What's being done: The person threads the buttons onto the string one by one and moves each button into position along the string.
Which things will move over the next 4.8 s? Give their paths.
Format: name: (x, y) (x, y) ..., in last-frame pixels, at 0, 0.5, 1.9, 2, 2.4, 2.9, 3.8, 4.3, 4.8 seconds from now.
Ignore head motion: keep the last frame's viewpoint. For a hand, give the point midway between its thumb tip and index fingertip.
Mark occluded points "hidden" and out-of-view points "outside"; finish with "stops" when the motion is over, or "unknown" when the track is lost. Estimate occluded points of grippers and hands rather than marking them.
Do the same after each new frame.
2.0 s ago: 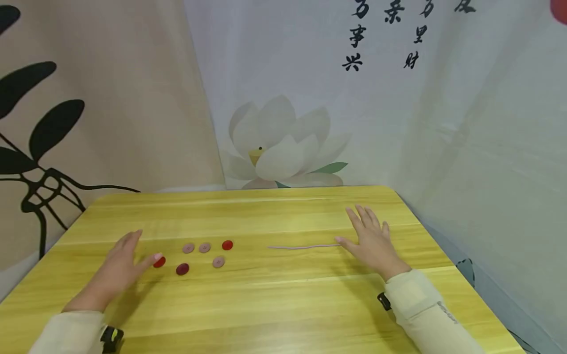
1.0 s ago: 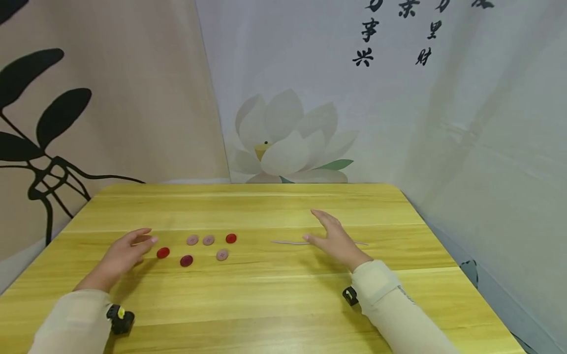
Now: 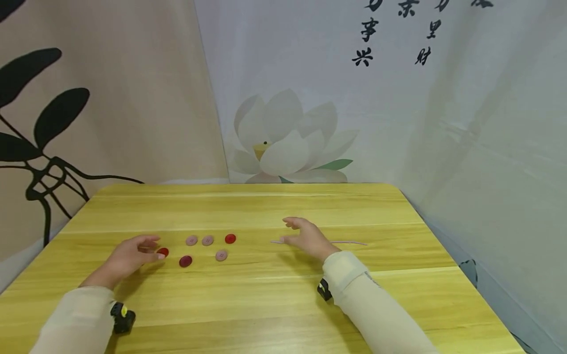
bright red button: (163, 253) (163, 253) (163, 254) (163, 254) (166, 254) (168, 251) (170, 230) (182, 221) (200, 217)
left hand: (157, 246) (160, 250) (161, 254) (161, 254) (165, 254) (165, 252) (167, 231) (181, 223) (197, 218)
right hand: (276, 229) (270, 235) (268, 245) (268, 245) (269, 246) (269, 245) (271, 242) (275, 235) (277, 231)

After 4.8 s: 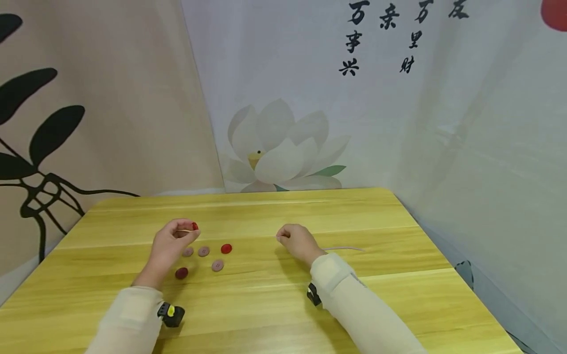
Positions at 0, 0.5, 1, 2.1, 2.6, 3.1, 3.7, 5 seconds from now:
bright red button: (195, 226) (214, 225) (229, 223) (264, 230) (272, 235) (276, 238) stops
left hand: (192, 227) (211, 225) (225, 223) (260, 231) (269, 236) (272, 238) (274, 241) (275, 242)

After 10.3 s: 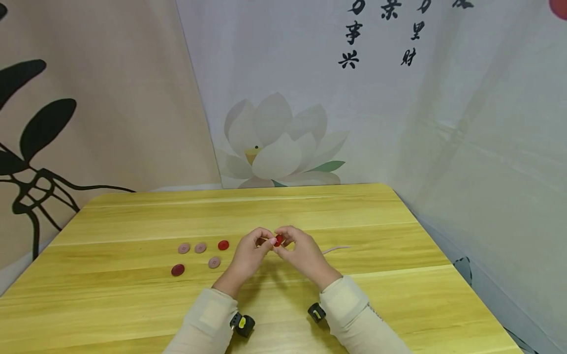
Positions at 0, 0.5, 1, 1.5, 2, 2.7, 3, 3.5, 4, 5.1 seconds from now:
bright red button: (279, 240) (282, 239) (284, 238) (292, 238) (300, 239) (310, 239) (314, 239) (320, 241) (325, 241) (327, 245)
thin pink string: (329, 250) (329, 250) (331, 249) (282, 237) (288, 238) (296, 239) (300, 240) (305, 241) stops
left hand: (270, 240) (271, 238) (268, 236) (266, 235) (265, 234) stops
right hand: (269, 240) (271, 240) (275, 240) (282, 240) (291, 241) (301, 241) (305, 243) (311, 244) (316, 246) (319, 248)

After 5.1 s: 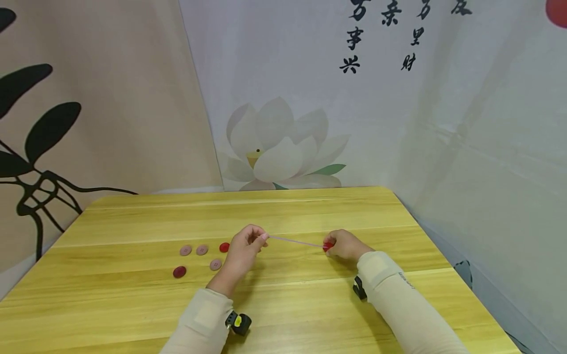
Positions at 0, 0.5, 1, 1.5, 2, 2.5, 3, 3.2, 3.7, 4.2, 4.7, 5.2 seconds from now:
thin pink string: (308, 244) (308, 249) (308, 249) (303, 250) (289, 245) (279, 240) (337, 252) stops
left hand: (262, 236) (264, 236) (264, 237) (266, 237) (266, 236) (268, 237) (269, 238) (269, 239) (267, 238) (251, 231) (227, 224) (208, 227)
right hand: (320, 250) (319, 249) (314, 230) (301, 230) (286, 233) (276, 238) (273, 241) stops

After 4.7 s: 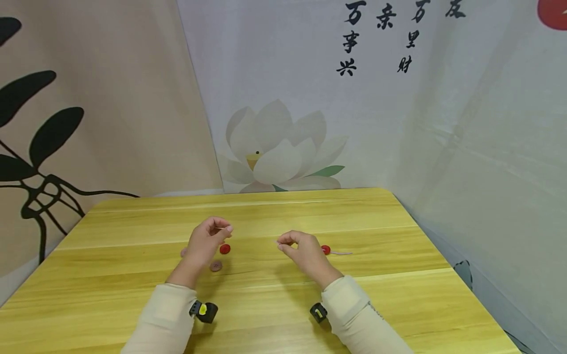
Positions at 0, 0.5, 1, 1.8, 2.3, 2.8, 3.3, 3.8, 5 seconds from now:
dark maroon button: (180, 273) (180, 273) (180, 273) (180, 273) (180, 273) (181, 271) (183, 272) (184, 272) (195, 253)
left hand: (226, 225) (208, 229) (194, 242) (187, 258) (184, 266) (183, 271) (181, 273) (181, 276) (194, 256)

